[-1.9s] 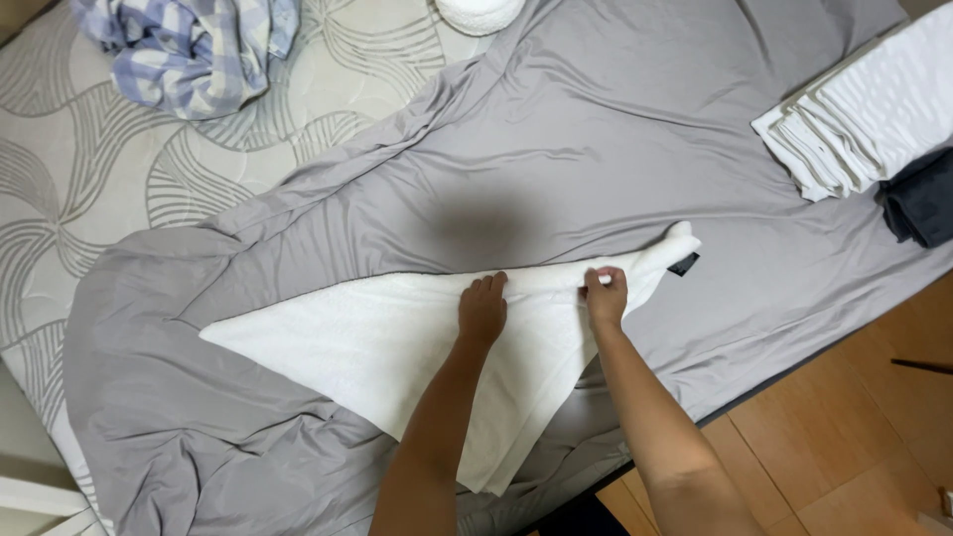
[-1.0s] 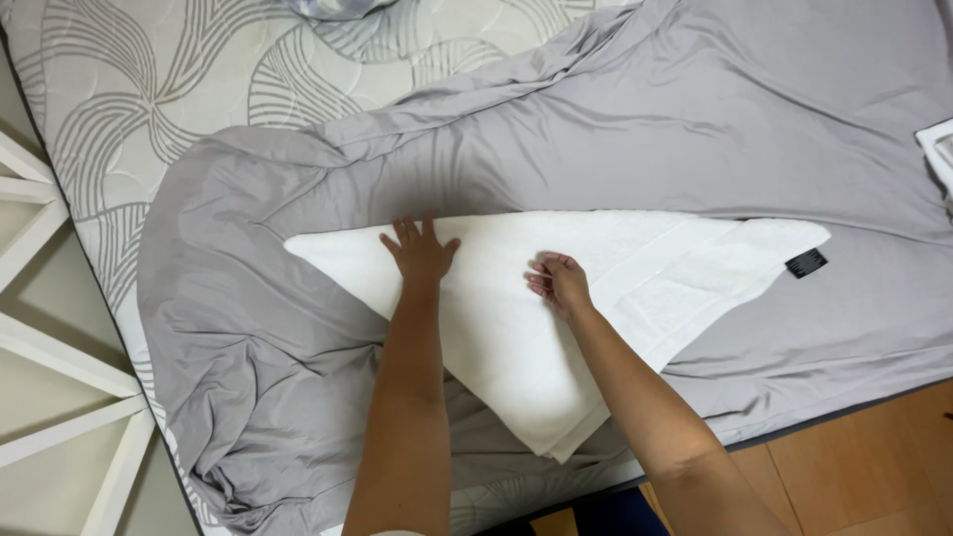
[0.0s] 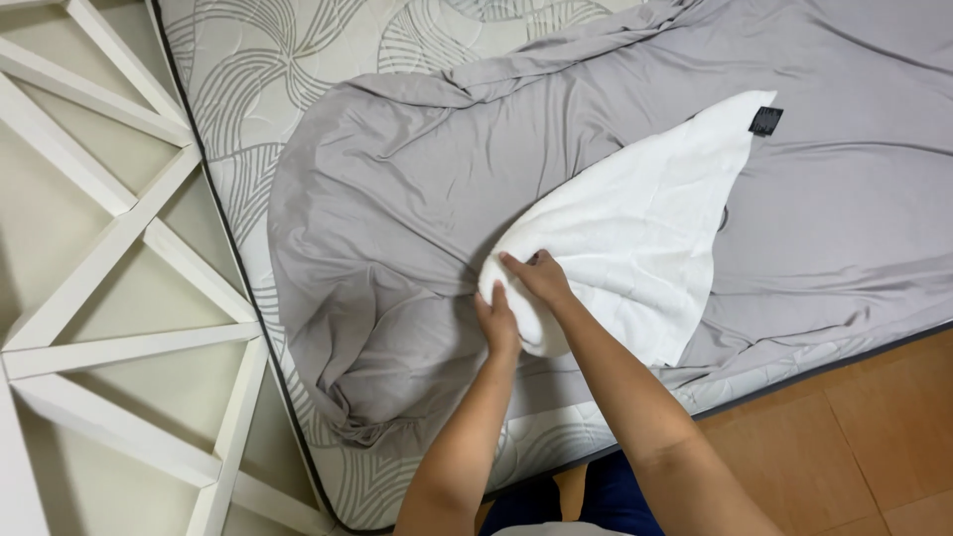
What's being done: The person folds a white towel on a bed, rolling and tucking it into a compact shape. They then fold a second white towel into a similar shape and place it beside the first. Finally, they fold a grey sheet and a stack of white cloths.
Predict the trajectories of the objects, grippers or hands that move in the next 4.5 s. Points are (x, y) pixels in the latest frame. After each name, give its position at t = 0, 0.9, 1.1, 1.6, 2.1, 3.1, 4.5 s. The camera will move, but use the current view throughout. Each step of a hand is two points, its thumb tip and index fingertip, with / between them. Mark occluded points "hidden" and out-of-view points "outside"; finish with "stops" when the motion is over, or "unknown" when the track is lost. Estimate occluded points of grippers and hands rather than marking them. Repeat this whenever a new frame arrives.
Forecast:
white towel with black tag: (625, 246) (602, 276) (581, 278) (619, 305) (634, 255) (632, 220) (652, 250)
left hand: (492, 285)/(490, 282) (546, 265)/(540, 262) (519, 251)/(517, 243) (495, 265)/(500, 267) (527, 211)/(530, 217) (578, 274)/(554, 267) (493, 283)/(487, 284)
right hand: (503, 250)/(529, 259) (587, 374)/(567, 343) (610, 364)/(600, 333) (715, 303)/(709, 272) (772, 243)/(774, 212) (775, 276)/(757, 244) (553, 330)/(548, 310)

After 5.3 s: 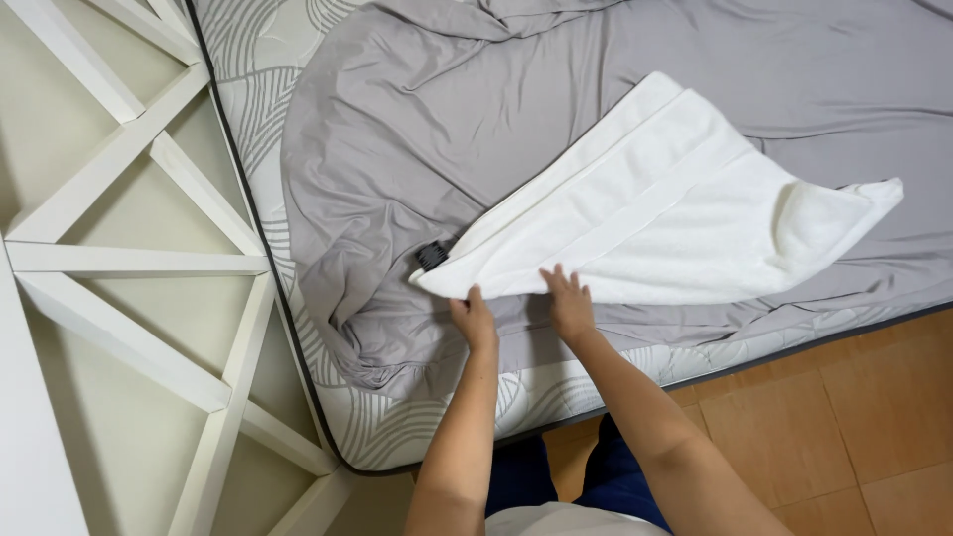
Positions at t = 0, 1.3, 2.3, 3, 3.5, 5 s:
white towel with black tag: (663, 216) (642, 219) (638, 216) (617, 225) (624, 221) (602, 214)
left hand: (477, 285)/(472, 282) (566, 191)/(557, 192) (530, 218)/(516, 216) (707, 309)/(708, 291) (712, 293)/(715, 253) (615, 272)/(618, 266)
right hand: (562, 302)/(548, 267) (677, 107)/(677, 111) (637, 209)/(632, 194) (802, 251)/(823, 239) (831, 225)/(822, 226) (639, 293)/(623, 269)

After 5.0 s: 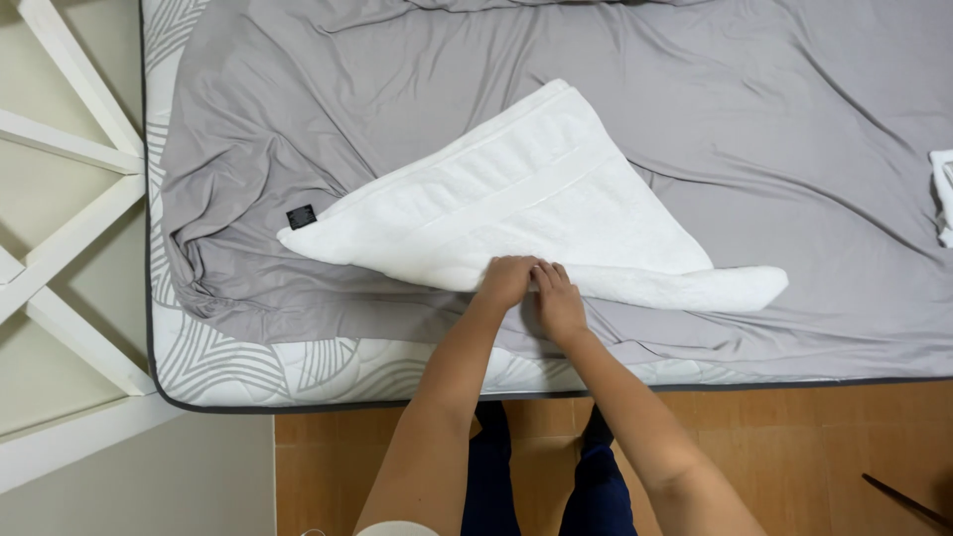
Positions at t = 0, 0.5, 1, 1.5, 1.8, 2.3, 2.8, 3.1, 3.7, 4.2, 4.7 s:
white towel with black tag: (533, 211) (543, 209) (551, 218) (553, 204) (549, 202) (544, 196) (552, 200) (548, 200) (552, 203) (555, 197) (527, 254)
left hand: (532, 270)/(538, 266) (451, 256)/(454, 247) (448, 234)/(446, 226) (392, 227)/(401, 211) (409, 215)/(414, 205) (454, 230)/(470, 202) (460, 235)/(471, 201) (465, 232)/(468, 192) (461, 218)/(466, 198) (470, 215)/(480, 197) (453, 287)/(442, 257)
right hand: (544, 295)/(536, 268) (547, 257)/(549, 248) (482, 276)/(470, 239) (500, 239)/(484, 226) (454, 244)/(459, 207) (467, 223)/(473, 193) (558, 269)/(563, 234) (591, 285)/(595, 250) (619, 287)/(643, 247) (607, 279)/(636, 231) (619, 285)/(630, 258)

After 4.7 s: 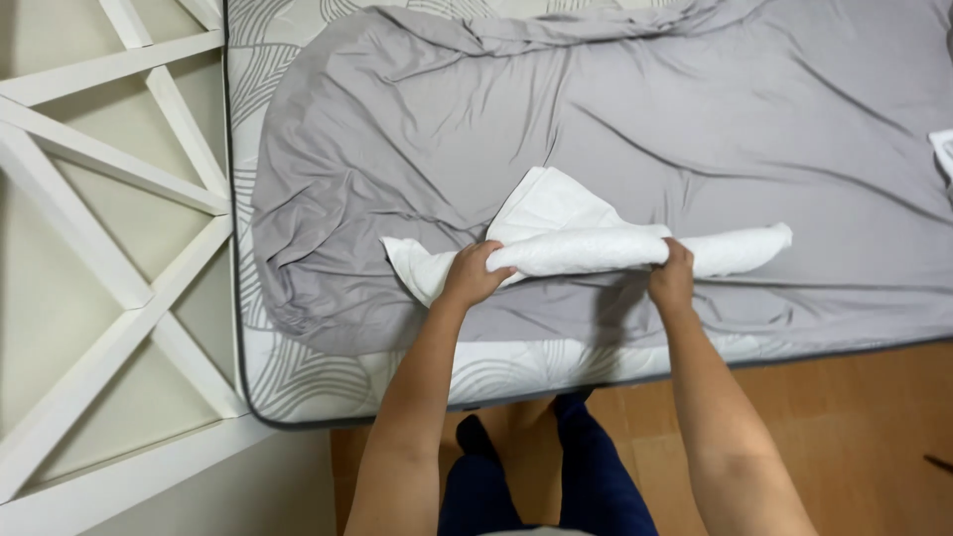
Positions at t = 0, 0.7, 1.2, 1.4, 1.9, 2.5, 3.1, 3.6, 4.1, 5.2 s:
white towel with black tag: (573, 241) (578, 262) (547, 210) (534, 205) (563, 194) (559, 200) (550, 183) (566, 178) (562, 192) (575, 189)
left hand: (515, 271)/(500, 247) (494, 237)/(498, 239) (486, 169)/(465, 163) (464, 165)/(457, 158) (405, 227)/(367, 201) (397, 210)/(406, 214) (424, 192)/(420, 159) (472, 181)/(465, 162) (484, 181)/(461, 152) (536, 164)/(533, 146)
right hand: (656, 265)/(663, 240) (689, 237)/(694, 219) (624, 159)/(629, 149) (604, 153)/(601, 143) (485, 213)/(477, 190) (414, 238)/(419, 186) (458, 182)/(453, 186) (452, 196)/(484, 156) (495, 174)/(495, 173) (568, 149)/(571, 147)

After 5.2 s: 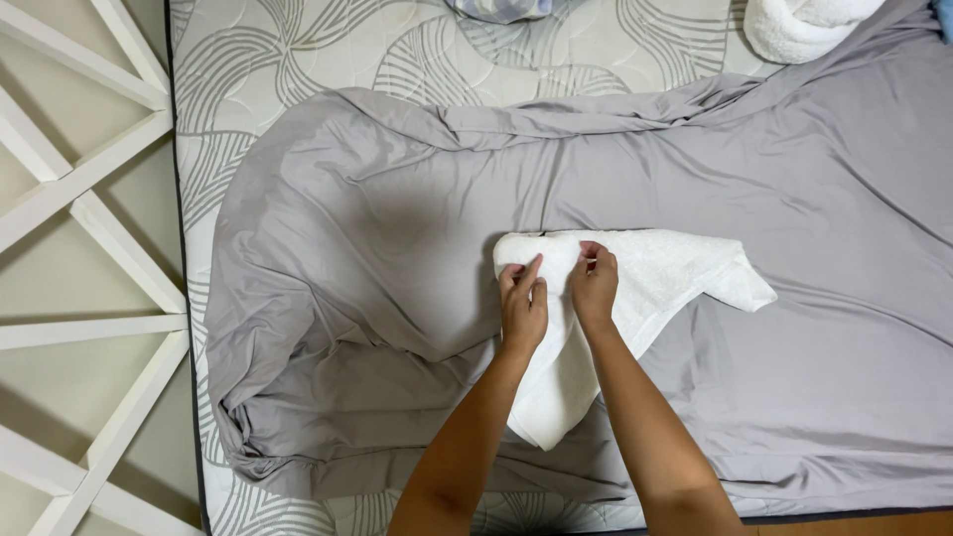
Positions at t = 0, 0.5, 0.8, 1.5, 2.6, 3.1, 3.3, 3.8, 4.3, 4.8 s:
white towel with black tag: (588, 305) (598, 295) (580, 293) (584, 283) (600, 265) (610, 274) (628, 282) (649, 268) (657, 285) (655, 297)
left hand: (542, 282)/(537, 257) (511, 256)/(507, 246) (527, 251)/(522, 247) (577, 272)/(543, 236) (600, 237)/(603, 194) (608, 238)/(603, 187) (613, 239)/(596, 206) (558, 323)/(564, 321) (559, 326)/(547, 314) (541, 319)/(538, 322)
right hand: (579, 255)/(583, 246) (563, 267)/(597, 240) (582, 258)/(604, 236) (604, 247)/(605, 238) (683, 246)/(708, 242) (666, 230)/(669, 230) (666, 227)/(671, 225) (558, 305)/(549, 289) (563, 316)/(552, 303) (565, 335)/(556, 331)

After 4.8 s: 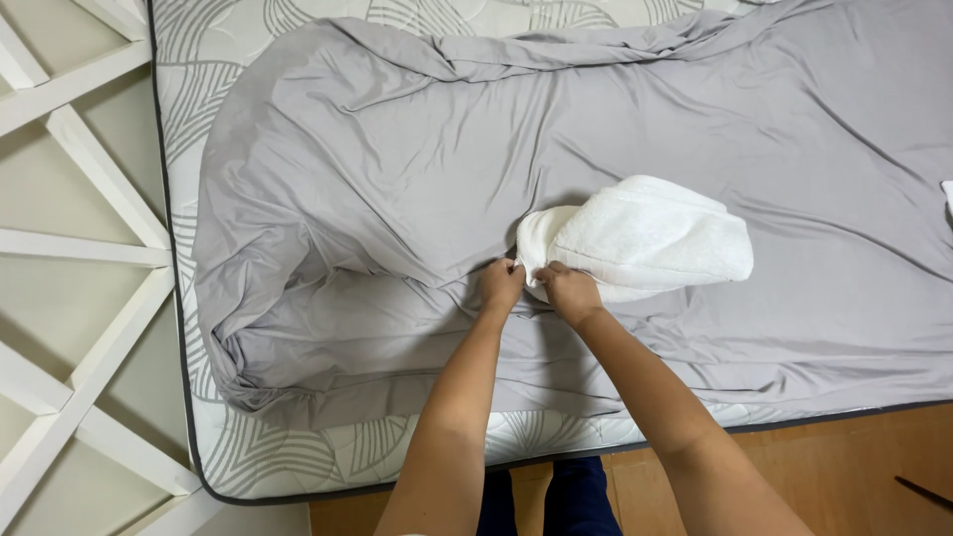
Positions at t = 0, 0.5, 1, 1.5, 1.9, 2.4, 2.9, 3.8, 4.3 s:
white towel with black tag: (637, 241) (630, 241) (627, 240) (631, 245) (640, 258) (621, 237) (638, 239) (300, 371) (227, 371)
left hand: (522, 265)/(518, 270) (519, 269)/(516, 271) (516, 269)/(508, 260) (524, 268)/(520, 245) (553, 238)/(540, 226) (557, 265)/(544, 260) (574, 252)/(564, 249) (262, 442)/(281, 403) (248, 423)/(227, 406)
right hand: (546, 279)/(537, 276) (533, 291)/(532, 280) (513, 291)/(526, 265) (575, 330)/(561, 310) (631, 309)/(630, 297) (628, 269)/(629, 248) (650, 272)/(648, 259) (317, 413)/(350, 365) (245, 413)/(273, 369)

